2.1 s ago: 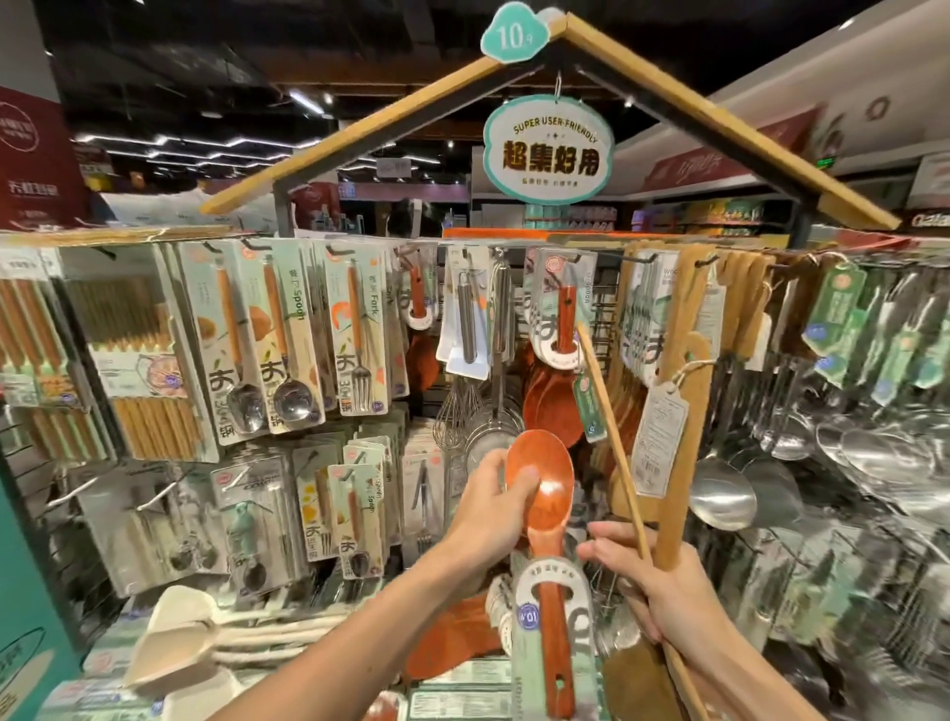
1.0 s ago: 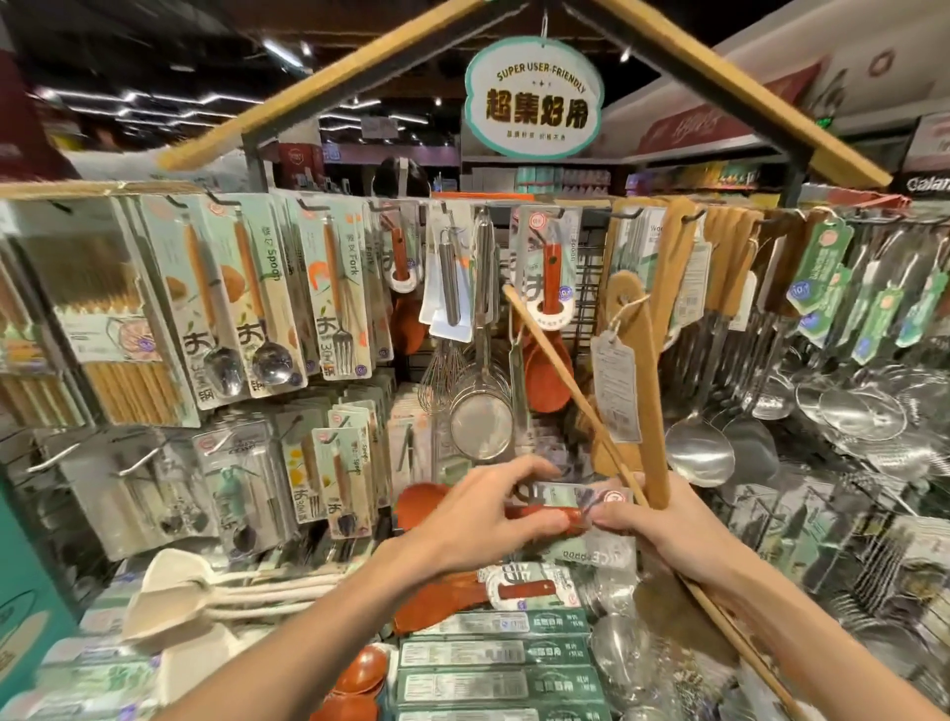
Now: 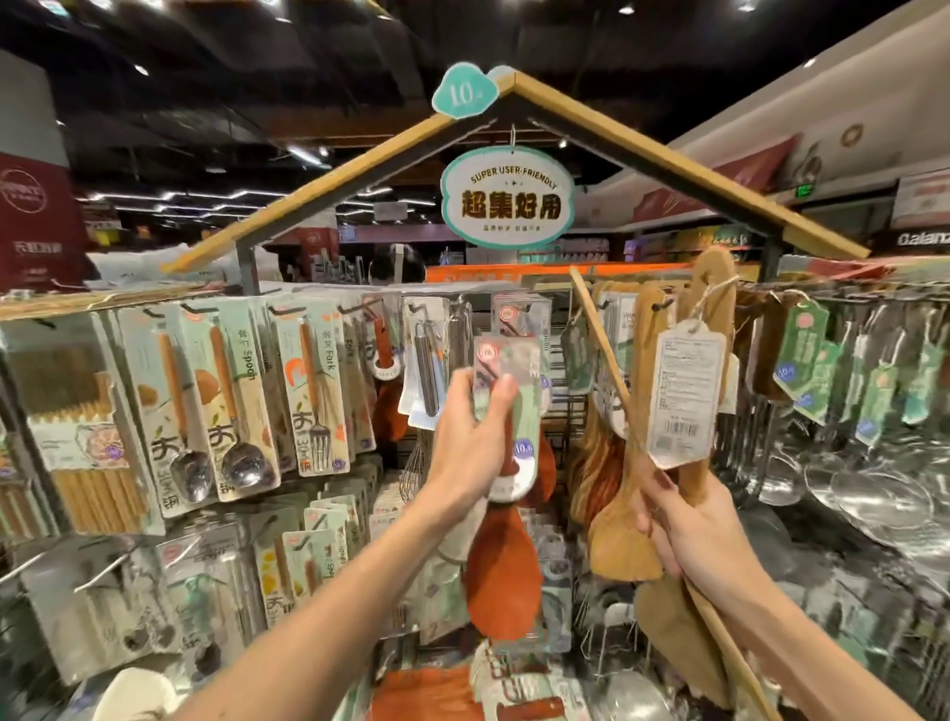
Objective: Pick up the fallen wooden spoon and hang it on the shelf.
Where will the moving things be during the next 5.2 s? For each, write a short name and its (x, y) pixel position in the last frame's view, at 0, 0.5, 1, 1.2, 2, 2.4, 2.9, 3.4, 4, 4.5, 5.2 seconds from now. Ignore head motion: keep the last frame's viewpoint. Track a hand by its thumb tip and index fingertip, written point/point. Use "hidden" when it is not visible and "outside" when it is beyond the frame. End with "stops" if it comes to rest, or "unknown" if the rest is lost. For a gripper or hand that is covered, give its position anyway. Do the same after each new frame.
packaged red-brown wooden spoon: (505, 491) (526, 425) (526, 396) (529, 395) (518, 392) stops
light wooden spatula with white tag: (695, 476) (735, 468) (753, 459) (774, 473) (546, 627) (566, 606) (610, 678) (732, 714) (790, 677) (750, 582) (691, 524)
light wooden spatula with green tag: (668, 498) (710, 494) (713, 476) (730, 483) (506, 685) (369, 658) outside outside outside (576, 637) (546, 551)
left hand: (507, 372)/(507, 379) (532, 323)/(519, 330) (531, 333)/(510, 336) (534, 350)/(510, 354) (471, 510)/(460, 526) (386, 519)/(397, 535) (416, 530)/(417, 606) (556, 570)/(546, 527) (599, 496)/(606, 523) (580, 425)/(583, 426) (541, 348)/(550, 351)
right hand: (640, 461)/(635, 485) (680, 452)/(674, 477) (698, 435)/(668, 447) (720, 447)/(687, 459) (495, 643)/(483, 694) (520, 611)/(508, 615) (593, 637)/(579, 668) (691, 628)/(692, 668) (749, 532)/(707, 558) (697, 463)/(680, 490) (641, 400)/(638, 433)

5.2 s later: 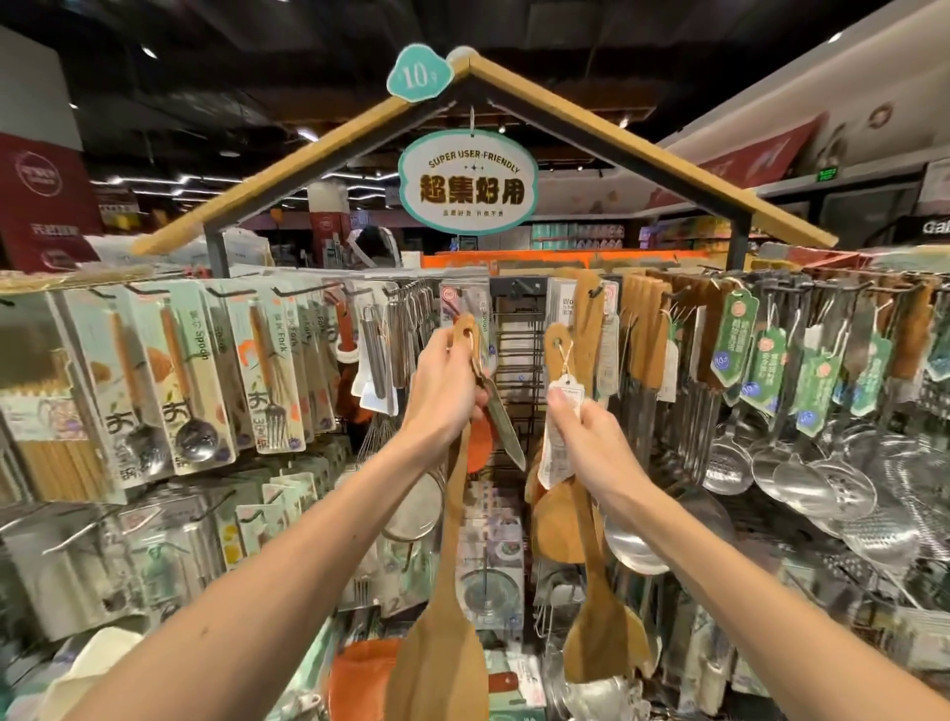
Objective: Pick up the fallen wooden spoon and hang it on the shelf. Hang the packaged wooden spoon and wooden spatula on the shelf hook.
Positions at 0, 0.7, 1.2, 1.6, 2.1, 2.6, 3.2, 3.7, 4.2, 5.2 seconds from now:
light wooden spatula with white tag: (585, 505) (606, 451) (601, 440) (583, 427) (591, 474) hidden hidden hidden hidden hidden
light wooden spatula with green tag: (451, 528) (478, 485) (475, 492) (478, 524) (550, 482) (579, 465) (583, 433) stops
left hand: (459, 333)/(474, 335) (505, 302)/(505, 295) (508, 327)/(512, 322) (503, 379)/(509, 382) (590, 327)/(588, 324) (604, 291)/(602, 303) (599, 305)/(580, 321) (580, 413)/(553, 447) outside outside
right hand: (552, 384)/(550, 417) (606, 334)/(587, 357) (599, 333)/(592, 351) (587, 352)/(585, 393) (580, 377)/(570, 376) (606, 339)/(603, 378) (591, 346)/(600, 376) (613, 465)/(626, 468) outside outside

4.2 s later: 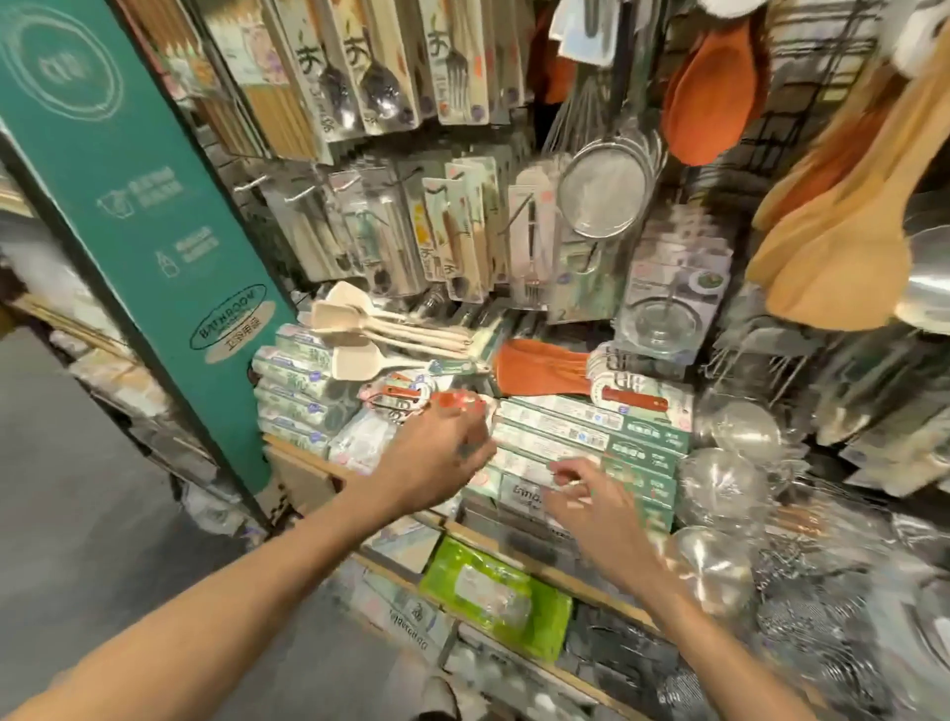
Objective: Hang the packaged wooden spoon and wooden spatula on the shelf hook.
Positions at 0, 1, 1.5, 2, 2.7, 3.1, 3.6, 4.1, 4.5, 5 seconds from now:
packaged red-brown wooden spoon: (426, 401) (425, 397) (425, 401) (410, 402) (437, 388) (448, 370) (470, 310) (566, 324) (577, 306) (601, 296)
packaged red-brown wooden spoon: hidden (417, 417) (418, 415) (405, 414) (432, 404) (440, 387) (453, 368) (522, 393) (531, 374) (563, 357)
packaged red-brown wooden spoon: hidden hidden hidden hidden hidden hidden (485, 296) (626, 305) (619, 267) (643, 265)
packaged red-brown wooden spoon: hidden hidden hidden hidden hidden (451, 356) (481, 278) (633, 275) (637, 247) (658, 246)
left hand: (494, 444)/(481, 442) (412, 436)/(423, 379) (407, 432)/(418, 401) (400, 419)/(408, 393) (418, 414)/(425, 370) (431, 377)/(404, 368) (480, 259)/(462, 270) (620, 275)/(589, 241) (624, 238)/(604, 202) (634, 231)/(618, 205)
right hand: (538, 491)/(545, 471) (435, 430)/(473, 415) (439, 416)/(470, 414) (428, 397)/(455, 415) (447, 400)/(463, 401) (473, 393)/(483, 387) (473, 355)/(515, 332) (609, 323)/(603, 340) (541, 355)/(584, 303) (596, 278)/(607, 272)

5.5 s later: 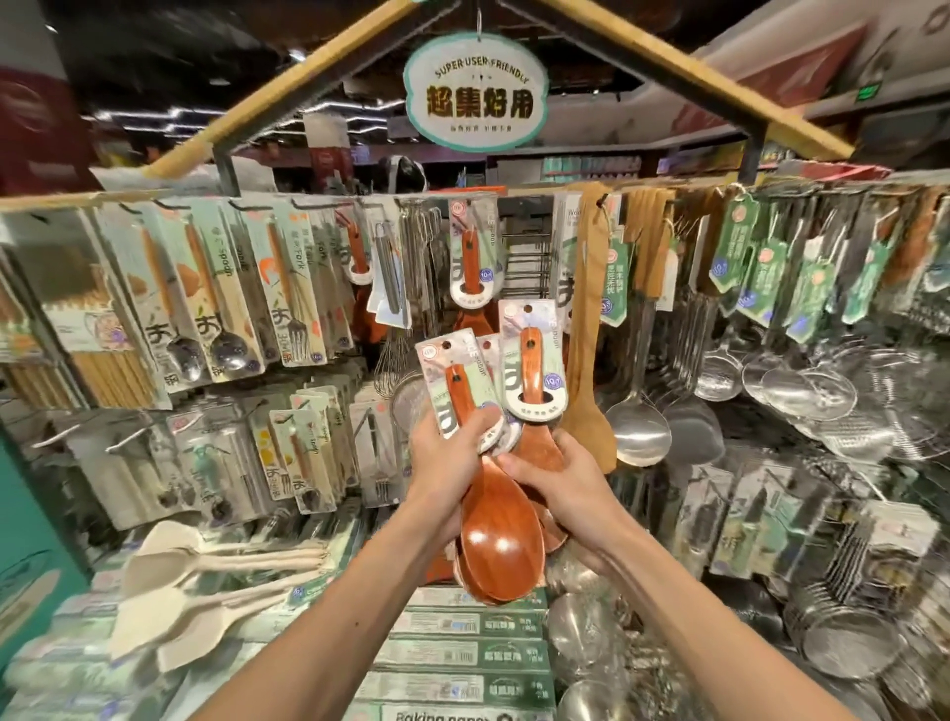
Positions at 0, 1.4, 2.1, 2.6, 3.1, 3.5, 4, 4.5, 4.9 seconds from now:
packaged red-brown wooden spoon: (481, 468) (440, 347) (462, 301) (470, 293) (479, 284) (469, 235) (469, 235) hidden hidden
packaged red-brown wooden spoon: (487, 446) (514, 337) (519, 318) (522, 329) (518, 340) (469, 368) (416, 414) (455, 299) (466, 291)
packaged red-brown wooden spoon: (530, 431) (561, 307) (563, 301) (563, 313) (560, 314) (521, 334) (559, 350) (551, 336) (554, 332)
packaged red-brown wooden spoon: (536, 421) (573, 296) (575, 291) (574, 307) (573, 306) (535, 328) (575, 347) (568, 333) (571, 329)
left hand: (497, 414)/(490, 394) (446, 262)/(432, 252) (460, 239)/(452, 234) (472, 245)/(458, 247) (489, 282)/(439, 260) (498, 320)/(487, 331) (453, 348)/(458, 357) (456, 236)/(458, 242) (460, 244)/(459, 250)
right hand: (494, 460)/(508, 429) (516, 334)/(549, 300) (527, 331)/(548, 298) (531, 348)/(550, 313) (527, 352)/(545, 318) (495, 360)/(503, 338) (570, 344)/(555, 365) (561, 329)/(548, 339) (565, 326)/(551, 330)

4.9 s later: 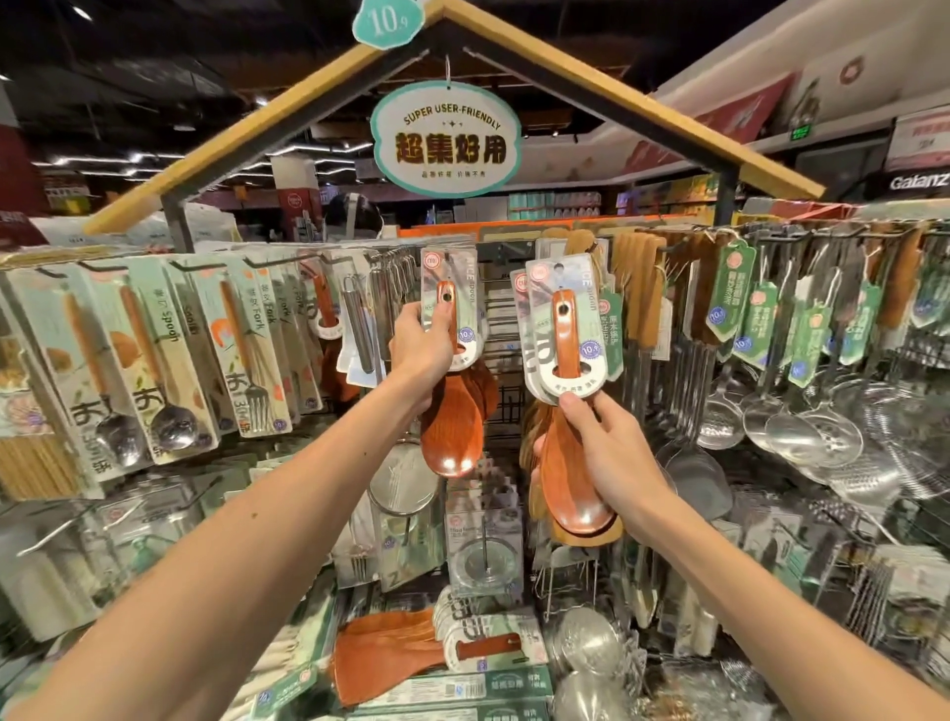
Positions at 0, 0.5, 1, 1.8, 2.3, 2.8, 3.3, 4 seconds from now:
packaged red-brown wooden spoon: (451, 361) (456, 353) (413, 355) (413, 355) hidden hidden hidden hidden
packaged red-brown wooden spoon: (551, 398) (550, 399) (518, 435) (511, 418) (464, 369) (461, 356) (463, 352) hidden
packaged red-brown wooden spoon: (570, 394) (568, 395) (517, 397) (388, 463) (360, 454) (368, 456) (362, 464) (443, 422)
left hand: (439, 299)/(438, 304) (440, 316)/(430, 327) (535, 354)/(481, 351) (387, 374)/(384, 386) (357, 369)/(355, 376) (362, 373)/(362, 380) (352, 384)/(352, 391) (436, 346)/(420, 286)
right hand: (563, 392)/(547, 395) (560, 394)/(545, 391) (502, 416)/(501, 424) (504, 404)/(491, 410) (459, 355)/(449, 369) (458, 354)/(461, 358) (463, 368)/(483, 364) (423, 392)/(442, 343)

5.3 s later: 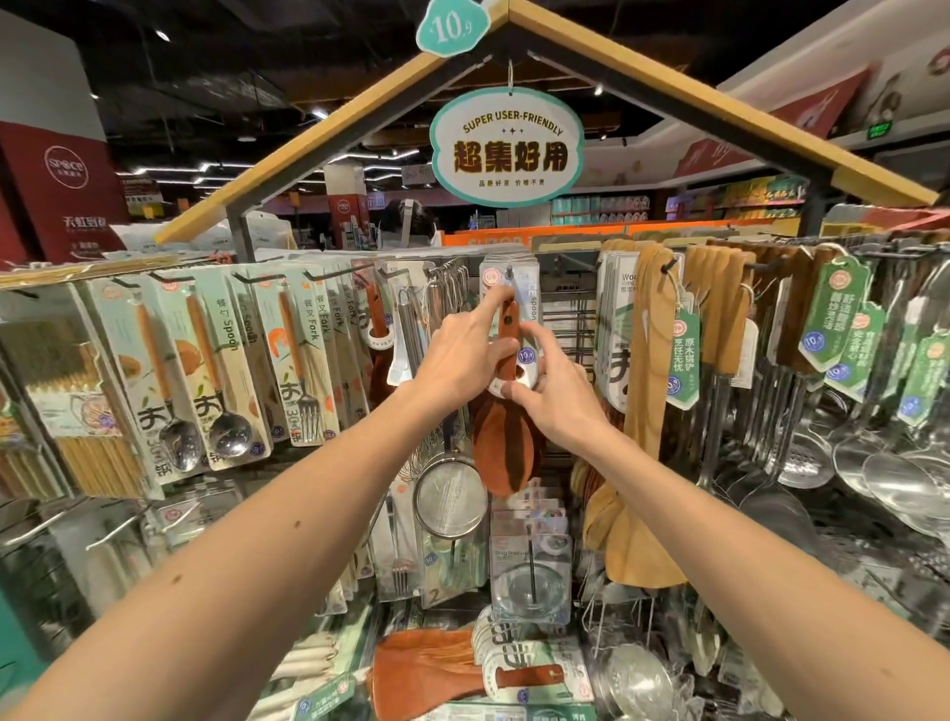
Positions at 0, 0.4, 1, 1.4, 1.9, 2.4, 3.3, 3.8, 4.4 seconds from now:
packaged red-brown wooden spoon: (508, 379) (509, 372) (500, 473) stops
packaged red-brown wooden turner: (478, 681) (478, 681) (478, 681) (456, 669) (465, 673) (472, 665) outside outside outside
bunch of packaged red-brown wooden turners: (471, 662) (471, 662) (471, 662) (450, 654) (461, 658) (469, 654) outside outside outside
left hand: (515, 340)/(514, 296) (513, 363)/(505, 312) (363, 720)/outside (423, 671)/(416, 649) (457, 689)/(451, 652) (448, 663)/(455, 649) outside outside (336, 689)/(314, 667)
right hand: (500, 383)/(519, 320) (518, 420)/(522, 366) outside (455, 700)/(457, 692) (458, 687)/(455, 683) (469, 687)/(465, 683) outside outside outside/(312, 720)

